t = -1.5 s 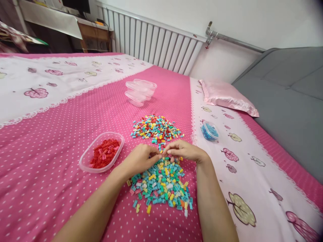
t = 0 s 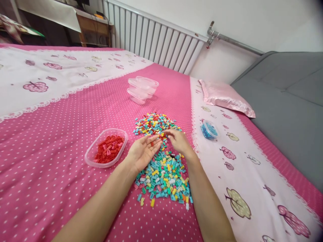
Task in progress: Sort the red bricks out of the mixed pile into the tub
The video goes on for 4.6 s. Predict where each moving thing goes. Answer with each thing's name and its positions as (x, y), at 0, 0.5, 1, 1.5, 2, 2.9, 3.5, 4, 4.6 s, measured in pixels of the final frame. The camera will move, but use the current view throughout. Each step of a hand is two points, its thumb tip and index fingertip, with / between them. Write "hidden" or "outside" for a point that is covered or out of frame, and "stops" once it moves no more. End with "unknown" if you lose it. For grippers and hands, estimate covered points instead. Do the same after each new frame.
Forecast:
right hand: (170, 136)/(163, 132) (170, 135)/(163, 134) (172, 135)/(165, 133) (171, 141)/(166, 137) (170, 140)/(167, 139) (173, 133)/(167, 131) (173, 138)/(167, 136) (170, 140)/(166, 137) (167, 139)/(165, 138)

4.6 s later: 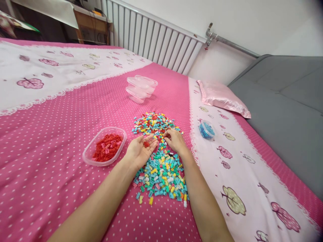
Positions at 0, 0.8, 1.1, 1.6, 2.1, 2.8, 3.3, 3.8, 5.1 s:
right hand: (165, 138)/(164, 138) (166, 130)/(163, 126) (168, 131)/(163, 127) (159, 142)/(159, 139) (162, 143)/(160, 139) (164, 140)/(161, 138) (165, 135)/(161, 131) (160, 138)/(156, 133) (163, 133)/(160, 130)

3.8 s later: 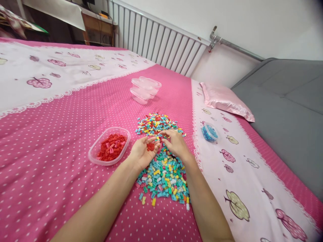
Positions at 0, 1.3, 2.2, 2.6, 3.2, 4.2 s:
handful of red bricks: (151, 146) (151, 146) (139, 133) (96, 128) hidden hidden
left hand: (148, 138)/(154, 137) (149, 138)/(154, 136) (138, 128)/(143, 120) (85, 115)/(94, 112) (108, 115)/(120, 121) (115, 149)/(114, 152)
right hand: (164, 139)/(159, 134) (167, 134)/(164, 131) (172, 133)/(171, 129) (171, 136)/(169, 131) (170, 136)/(170, 132) (183, 132)/(186, 125)

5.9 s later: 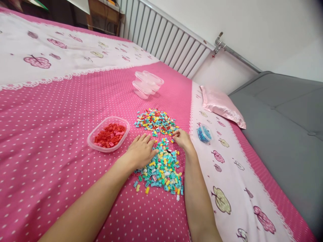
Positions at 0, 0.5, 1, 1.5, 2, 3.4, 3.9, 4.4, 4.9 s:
handful of red bricks: hidden hidden hidden (151, 142) (146, 141) stops
left hand: (159, 150)/(156, 142) (158, 150)/(155, 142) (160, 148)/(157, 142) (152, 133)/(160, 134) (149, 133)/(153, 132) (147, 131)/(152, 130) stops
right hand: (175, 137)/(173, 134) (173, 134)/(170, 133) (173, 130)/(172, 129) (166, 131)/(163, 129) (179, 136)/(174, 133) (173, 138)/(166, 136) (171, 138)/(166, 135) (168, 135)/(162, 131) (166, 134)/(166, 134)

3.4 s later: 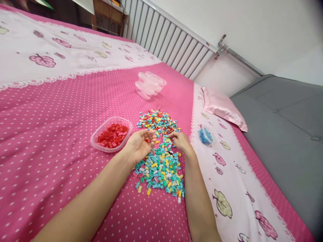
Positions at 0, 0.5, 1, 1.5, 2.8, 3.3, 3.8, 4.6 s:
right hand: (175, 139)/(168, 137) (173, 139)/(167, 136) (170, 136)/(164, 132) (168, 135)/(168, 135) (164, 135)/(158, 129) (160, 136)/(154, 129) (173, 142)/(164, 141) (170, 135)/(168, 135)

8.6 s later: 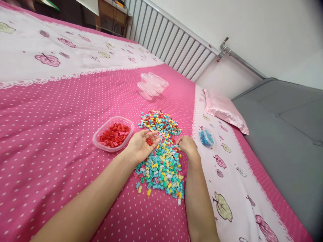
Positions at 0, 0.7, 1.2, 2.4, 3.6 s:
right hand: (180, 143)/(176, 144) (173, 141)/(171, 140) (173, 140)/(173, 141) (171, 137)/(168, 131) (172, 139)/(171, 137)

